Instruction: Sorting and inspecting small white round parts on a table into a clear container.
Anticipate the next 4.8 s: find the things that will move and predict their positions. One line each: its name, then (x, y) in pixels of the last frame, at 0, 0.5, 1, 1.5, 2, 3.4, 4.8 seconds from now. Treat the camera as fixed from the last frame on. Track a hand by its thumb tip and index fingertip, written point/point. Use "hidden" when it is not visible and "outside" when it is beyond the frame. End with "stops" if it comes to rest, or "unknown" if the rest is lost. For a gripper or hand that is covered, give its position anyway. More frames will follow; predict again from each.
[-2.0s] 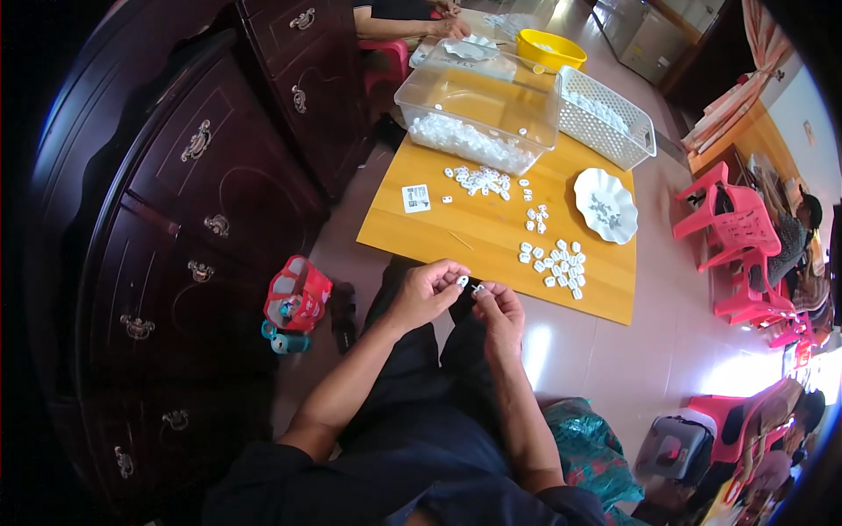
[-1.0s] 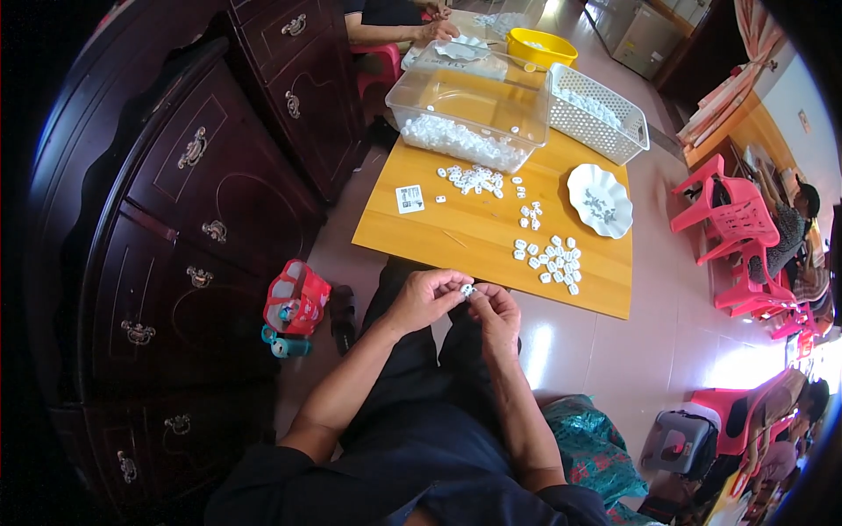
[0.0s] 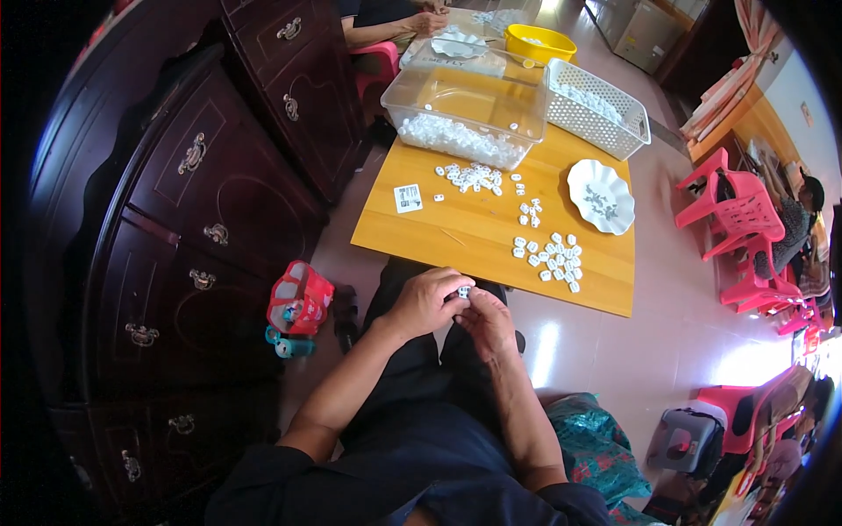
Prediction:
small white plastic cap: (463, 292) (471, 293) (477, 294) (479, 295) (485, 287) (523, 261) (523, 261)
small white plastic insert: (438, 197) (438, 197) (438, 197) (438, 197) (438, 197) (439, 197) (477, 296)
left hand: (465, 300)/(469, 284) (474, 301)/(478, 288) (478, 305)/(485, 287) (480, 303)/(487, 292) (486, 292)/(490, 281) (436, 203)/(438, 196) (473, 298)/(475, 291)
right hand: (475, 293)/(466, 292) (483, 294)/(472, 294) (488, 293)/(477, 297) (489, 296)/(476, 299) (494, 291)/(482, 292) (471, 306)/(464, 308) (484, 296)/(476, 302)

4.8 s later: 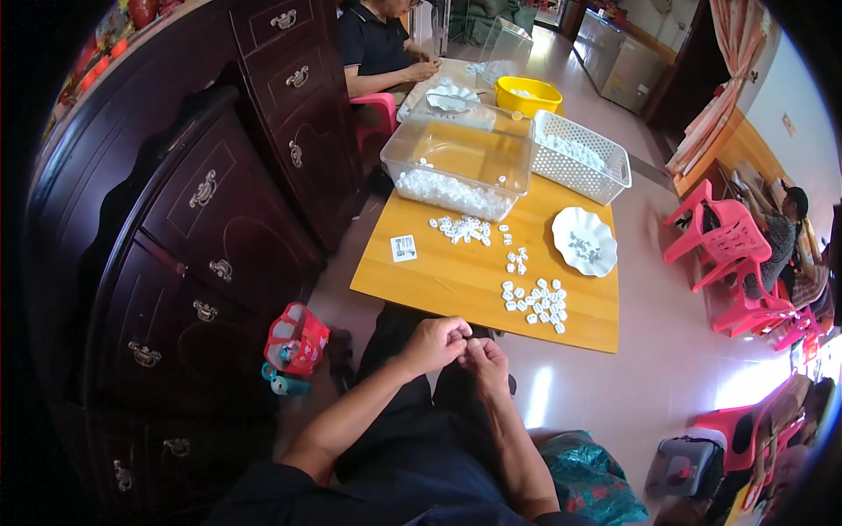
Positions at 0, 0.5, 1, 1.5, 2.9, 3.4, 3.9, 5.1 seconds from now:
small white plastic insert: (467, 339) (463, 342) (465, 338) (468, 334) (472, 334) (481, 328) hidden (476, 332)
small white plastic cap: hidden hidden hidden hidden hidden hidden (431, 247) (446, 283)
left hand: (464, 341)/(466, 335) (456, 336)/(455, 333) (466, 334)/(463, 333) (457, 327)/(458, 328) (462, 329)/(460, 327) (440, 260)/(442, 243) (431, 252)/(431, 241) (444, 278)/(451, 276)
right hand: (474, 340)/(467, 345) (471, 340)/(466, 337) (474, 336)/(467, 337) (470, 335)/(469, 332) (471, 336)/(470, 334) (481, 331)/(481, 328) unknown

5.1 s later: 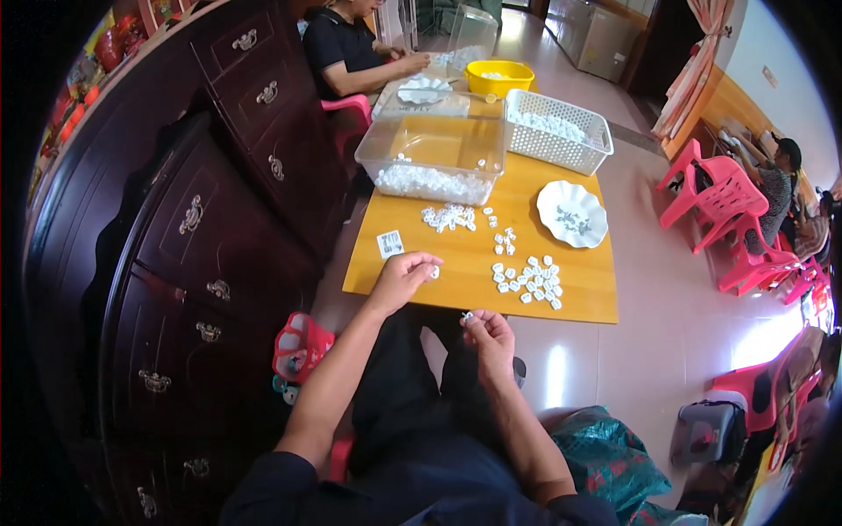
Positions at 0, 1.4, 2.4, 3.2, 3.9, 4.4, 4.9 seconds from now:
small white plastic cap: (434, 272) (477, 361) (447, 323) (450, 329) (453, 333) (458, 332) (472, 324)
left hand: (431, 267)/(439, 265) (475, 364)/(478, 356) (446, 330)/(451, 314) (447, 332)/(457, 318) (456, 343)/(458, 322) (459, 340)/(463, 322) (473, 329)/(475, 316)
right hand: (470, 318)/(470, 315) (482, 314)/(478, 312) (463, 328)/(463, 323) (461, 332)/(457, 328) (466, 330)/(455, 333) (468, 329)/(456, 335) (479, 323)/(468, 328)

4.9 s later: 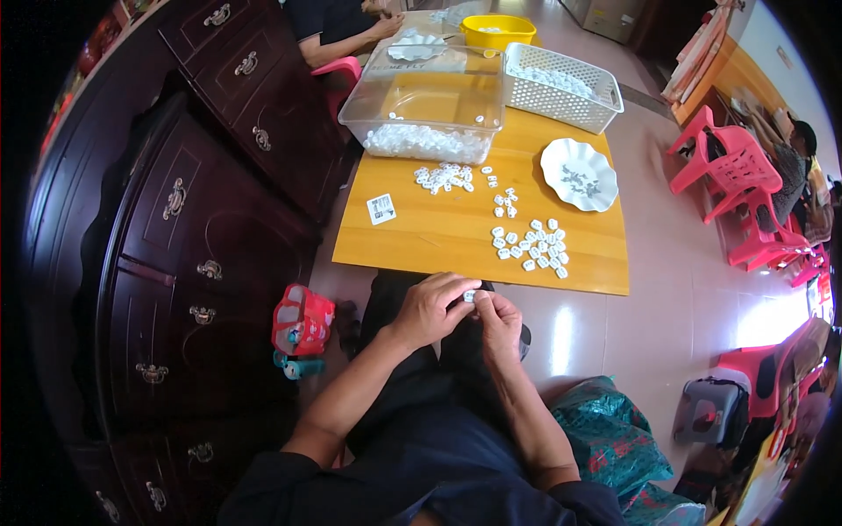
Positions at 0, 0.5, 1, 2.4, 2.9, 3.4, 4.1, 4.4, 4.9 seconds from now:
small white plastic cap: (470, 296) (489, 256) (501, 255) stops
left hand: (472, 301)/(474, 287) (490, 261)/(489, 253) (458, 202)/(455, 197) (434, 271)/(434, 274) (453, 284)/(453, 283) (450, 286)/(454, 278) (448, 286)/(448, 271) stops
right hand: (479, 293)/(467, 299) (487, 295)/(472, 298) (486, 292)/(472, 297) (508, 219)/(515, 220) (469, 291)/(469, 284) (467, 293)/(460, 296) (465, 293)/(460, 295) (463, 295)/(462, 294) (460, 298)/(462, 293)

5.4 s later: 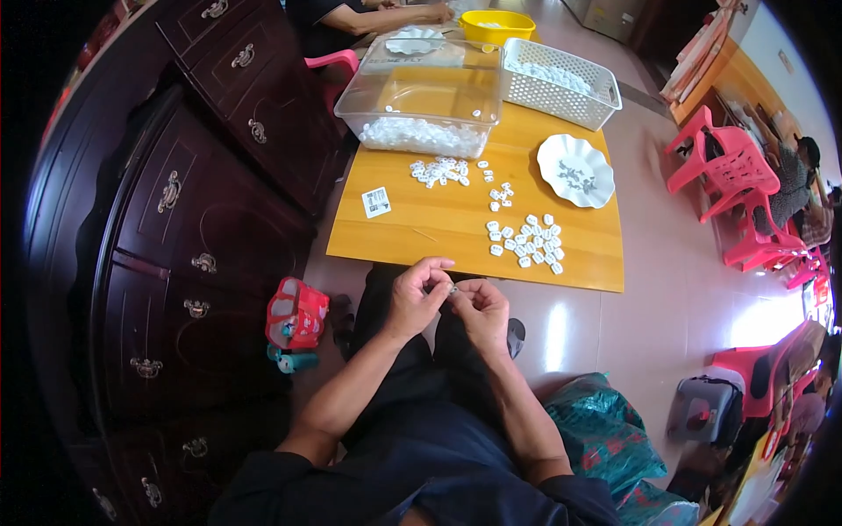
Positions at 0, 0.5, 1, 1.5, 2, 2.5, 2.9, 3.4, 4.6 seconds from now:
small white plastic insert: (453, 289) (456, 286) (455, 286) (457, 284) (458, 280) (474, 285) (477, 286) (481, 288) (486, 297)
small white plastic cap: hidden hidden hidden hidden hidden hidden (465, 205) (464, 211) (473, 283)
left hand: (448, 284)/(449, 265) (447, 278)/(445, 249) (449, 281)/(449, 256) (450, 280)/(451, 256) (447, 272)/(449, 249) (457, 207)/(465, 185) (461, 212)/(464, 202) (461, 211)/(458, 208) (469, 279)/(478, 274)
right hand: (455, 292)/(456, 288) (459, 288)/(459, 283) (456, 291)/(457, 287) (458, 289)/(459, 286) (460, 284)/(462, 281) (477, 290)/(479, 284) (482, 290)/(483, 285) (483, 290)/(485, 287) (491, 300)/(492, 293)

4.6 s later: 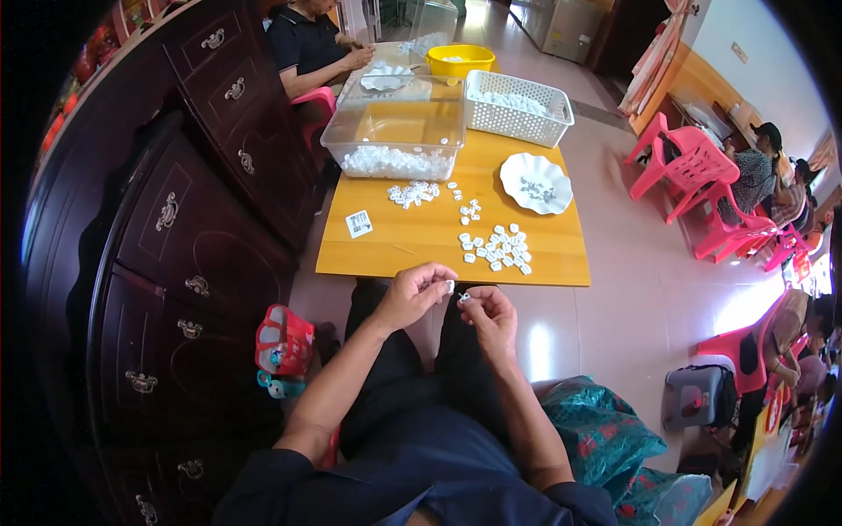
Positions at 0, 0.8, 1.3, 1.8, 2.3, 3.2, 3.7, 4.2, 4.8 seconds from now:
small white plastic cap: (450, 285) (456, 286) (461, 289) (458, 291) (462, 287) (463, 291) (469, 293) (475, 303) (473, 304)
left hand: (446, 282)/(454, 277) (452, 282)/(460, 280) (456, 285)/(464, 280) (454, 287)/(458, 285) (462, 296)/(466, 275) (462, 295)/(465, 282) (464, 295)/(468, 285) (468, 295)/(473, 271) (464, 287)/(473, 268)
right hand: (468, 300)/(468, 295) (467, 295)/(466, 292) (464, 294)/(463, 290) (463, 293)/(458, 293) (470, 289)/(462, 290) (480, 289)/(464, 290) (481, 293)/(465, 294) (487, 286)/(470, 283) (491, 289)/(472, 283)

